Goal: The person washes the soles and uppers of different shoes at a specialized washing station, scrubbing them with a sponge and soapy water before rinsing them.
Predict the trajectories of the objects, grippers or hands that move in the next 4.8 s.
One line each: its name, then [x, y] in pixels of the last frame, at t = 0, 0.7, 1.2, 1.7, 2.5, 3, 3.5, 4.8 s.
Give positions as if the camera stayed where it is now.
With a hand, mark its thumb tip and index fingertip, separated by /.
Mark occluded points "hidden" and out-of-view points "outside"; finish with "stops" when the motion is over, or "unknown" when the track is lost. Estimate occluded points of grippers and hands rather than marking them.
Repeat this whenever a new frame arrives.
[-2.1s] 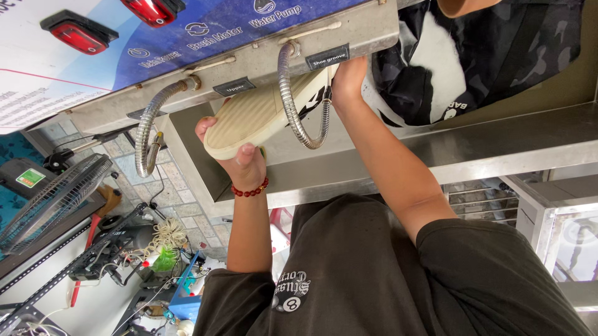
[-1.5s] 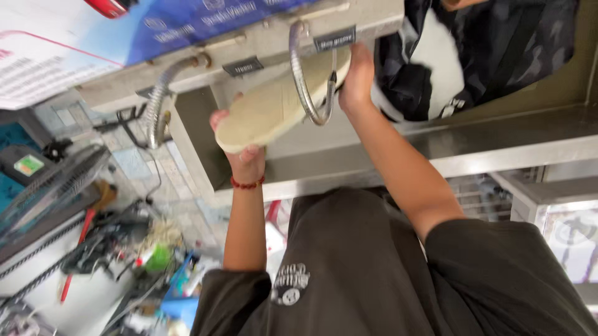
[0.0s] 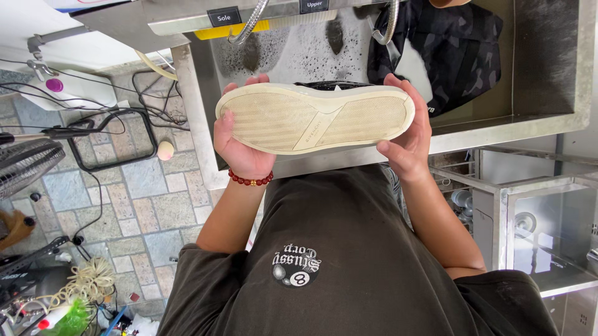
black and white sneaker with cream sole: [316, 117] [326, 113] [346, 98] [381, 62] [388, 9] [393, 10] [372, 41] [336, 30]
left hand: [229, 114]/[233, 87] [215, 114]/[246, 91] [252, 102]/[277, 79] [358, 95]/[328, 37] [337, 29]/[319, 22] [338, 30]/[324, 27] [320, 27]/[321, 25] [319, 71]/[305, 26]
right hand: [380, 144]/[403, 81] [388, 138]/[417, 73] [404, 116]/[427, 56] [436, 63]/[436, 30] outside outside [398, 50]/[408, 31] outside

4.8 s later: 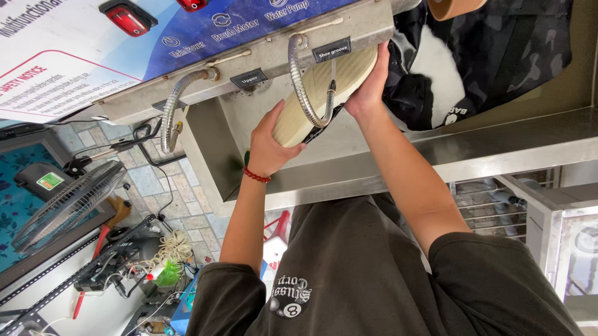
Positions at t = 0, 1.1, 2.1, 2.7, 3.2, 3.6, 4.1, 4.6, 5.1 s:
black and white sneaker with cream sole: [322, 98] [318, 100] [314, 104] [311, 103] [311, 103] [301, 108] [296, 106] [292, 113] [293, 116]
left hand: [303, 149]/[284, 101] [303, 146]/[279, 113] [309, 144]/[279, 113] [310, 140]/[273, 106] [307, 141]/[270, 106] [300, 140]/[260, 108] [295, 122]/[261, 97] [285, 137]/[254, 110] [288, 142]/[256, 115]
right hand: [388, 42]/[351, 27] [384, 32]/[354, 24] [367, 32]/[342, 30] [365, 35]/[341, 31] [367, 33]/[341, 29] [355, 39]/[328, 37] [353, 38]/[331, 39] [348, 41]/[321, 41] [347, 48]/[323, 46]

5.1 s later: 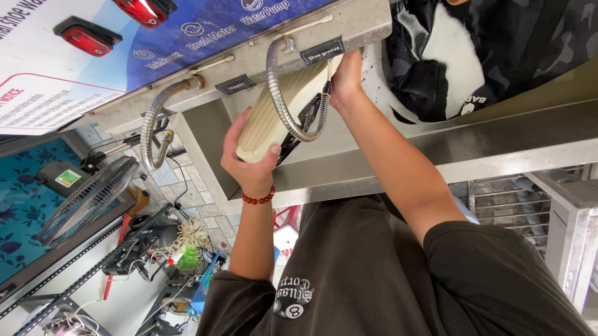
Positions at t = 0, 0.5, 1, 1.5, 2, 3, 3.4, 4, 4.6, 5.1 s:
black and white sneaker with cream sole: [285, 112] [300, 101] [327, 83] [323, 92] [338, 122] [306, 104] [307, 101] [319, 158] [278, 217] [316, 113]
left hand: [276, 143]/[243, 113] [290, 137]/[257, 104] [312, 116]/[281, 74] [301, 142]/[269, 106] [303, 170]/[277, 139] [290, 153]/[256, 110] [291, 150]/[258, 109] [279, 186]/[263, 159] [240, 218]/[214, 210] [298, 174]/[265, 139]
right hand: [343, 35]/[317, 33] [367, 23]/[339, 17] [410, 2]/outside [406, 20]/[369, 12] [414, 68]/[372, 67] [375, 28]/[352, 18] [382, 28]/[356, 16] [400, 128]/[371, 115] [364, 222]/[351, 190] [389, 40]/[353, 39]

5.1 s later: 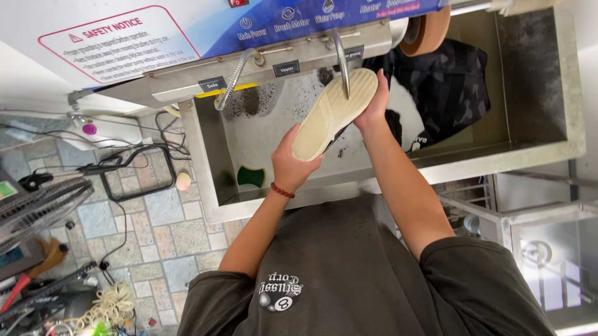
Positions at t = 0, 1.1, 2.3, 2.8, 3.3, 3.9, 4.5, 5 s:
black and white sneaker with cream sole: [335, 112] [324, 108] [359, 113] [359, 112] [352, 111] [352, 107] [353, 127] [356, 124]
left hand: [321, 155]/[299, 124] [320, 143]/[283, 109] [354, 85]/[343, 86] [353, 78]/[339, 70] [358, 106]/[339, 90] [364, 109]/[347, 87] [343, 97]/[334, 90] [340, 92]/[340, 90]
right hand: [381, 71]/[358, 69] [359, 69]/[337, 70] [342, 103]/[343, 84] [341, 104]/[344, 87] [351, 127]/[346, 89] [348, 124]/[352, 90] [339, 101]/[347, 90] [339, 95]/[347, 83]

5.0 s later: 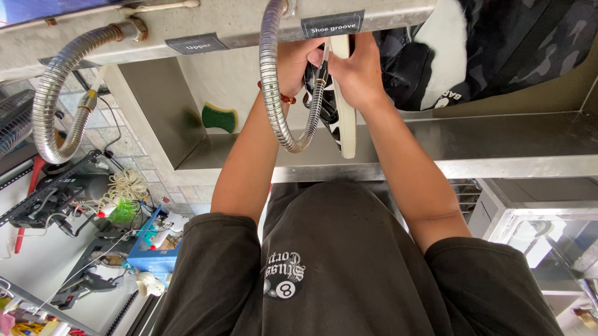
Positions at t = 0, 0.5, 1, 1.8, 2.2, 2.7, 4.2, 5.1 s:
black and white sneaker with cream sole: [337, 101] [329, 93] [328, 67] [332, 75] [337, 72] [345, 76] [342, 68] [341, 72]
left hand: [321, 35]/[324, 27] [322, 39]/[327, 36] [337, 65]/[320, 45] [329, 46]/[319, 71] [341, 51]/[331, 57] [325, 63]/[316, 38] [359, 44]/[347, 31] [354, 44]/[343, 33]
right hand: [312, 53]/[332, 24] [309, 59]/[328, 28] [311, 85]/[339, 26] [310, 65]/[330, 31] [317, 66]/[333, 35] [350, 79]/[337, 45] [356, 36]/[358, 28] [366, 31]/[356, 27]

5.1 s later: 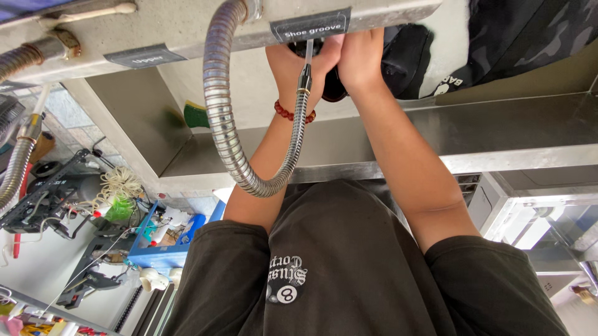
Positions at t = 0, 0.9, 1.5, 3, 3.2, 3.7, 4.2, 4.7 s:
black and white sneaker with cream sole: [327, 63] [321, 67] [317, 138] [332, 60] [332, 66] [333, 69] [333, 65] [341, 53]
left hand: [338, 34]/[327, 22] [332, 35]/[312, 22] [338, 157]/[302, 118] [317, 14]/[318, 9] [310, 19]/[312, 4] [306, 33]/[311, 17] [311, 31]/[315, 4] [315, 39]/outside
right hand: [353, 14]/[343, 10] [345, 15]/[336, 10] [353, 130]/[328, 97] outside outside outside [342, 4]/outside [351, 4]/outside

